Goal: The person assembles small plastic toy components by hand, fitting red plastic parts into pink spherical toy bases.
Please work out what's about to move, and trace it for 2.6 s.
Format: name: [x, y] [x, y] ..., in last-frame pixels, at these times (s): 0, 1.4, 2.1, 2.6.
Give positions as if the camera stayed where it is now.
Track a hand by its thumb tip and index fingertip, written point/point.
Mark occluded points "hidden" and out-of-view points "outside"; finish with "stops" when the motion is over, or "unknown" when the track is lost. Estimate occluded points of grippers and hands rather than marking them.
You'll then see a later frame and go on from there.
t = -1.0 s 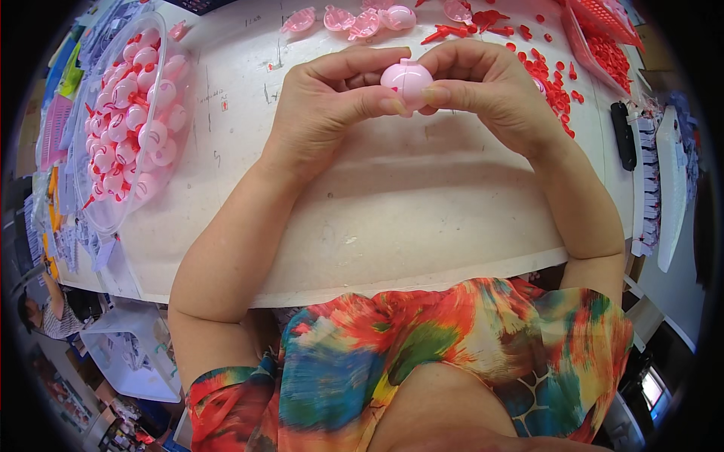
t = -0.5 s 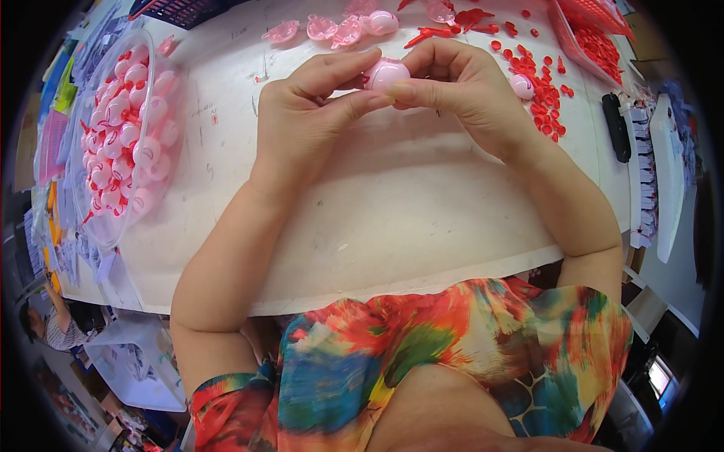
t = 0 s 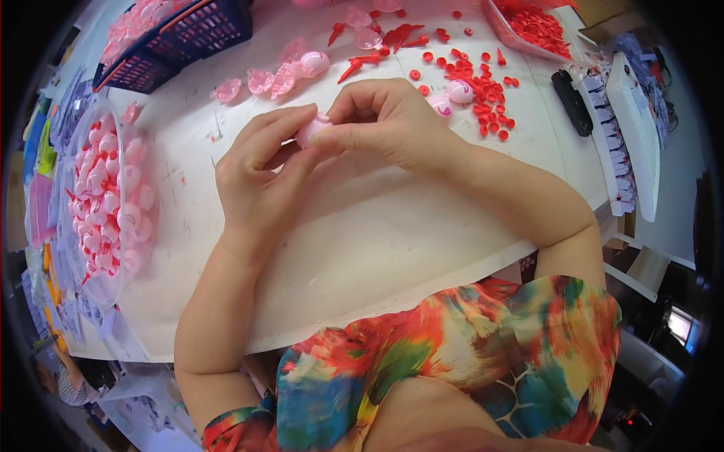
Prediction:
pink spherical toy shell with red insert: [315, 130] [300, 126] [289, 113] [303, 132]
pink toy shell with printed marking: [439, 106] [425, 112] [358, 141] [325, 123]
left hand: [320, 146]/[310, 112] [309, 137]/[300, 106] [290, 123]/[291, 92] [307, 155]/[303, 105]
right hand: [322, 137]/[329, 137] [439, 127]/[424, 104] [360, 148]/[372, 126] [334, 146]/[324, 103]

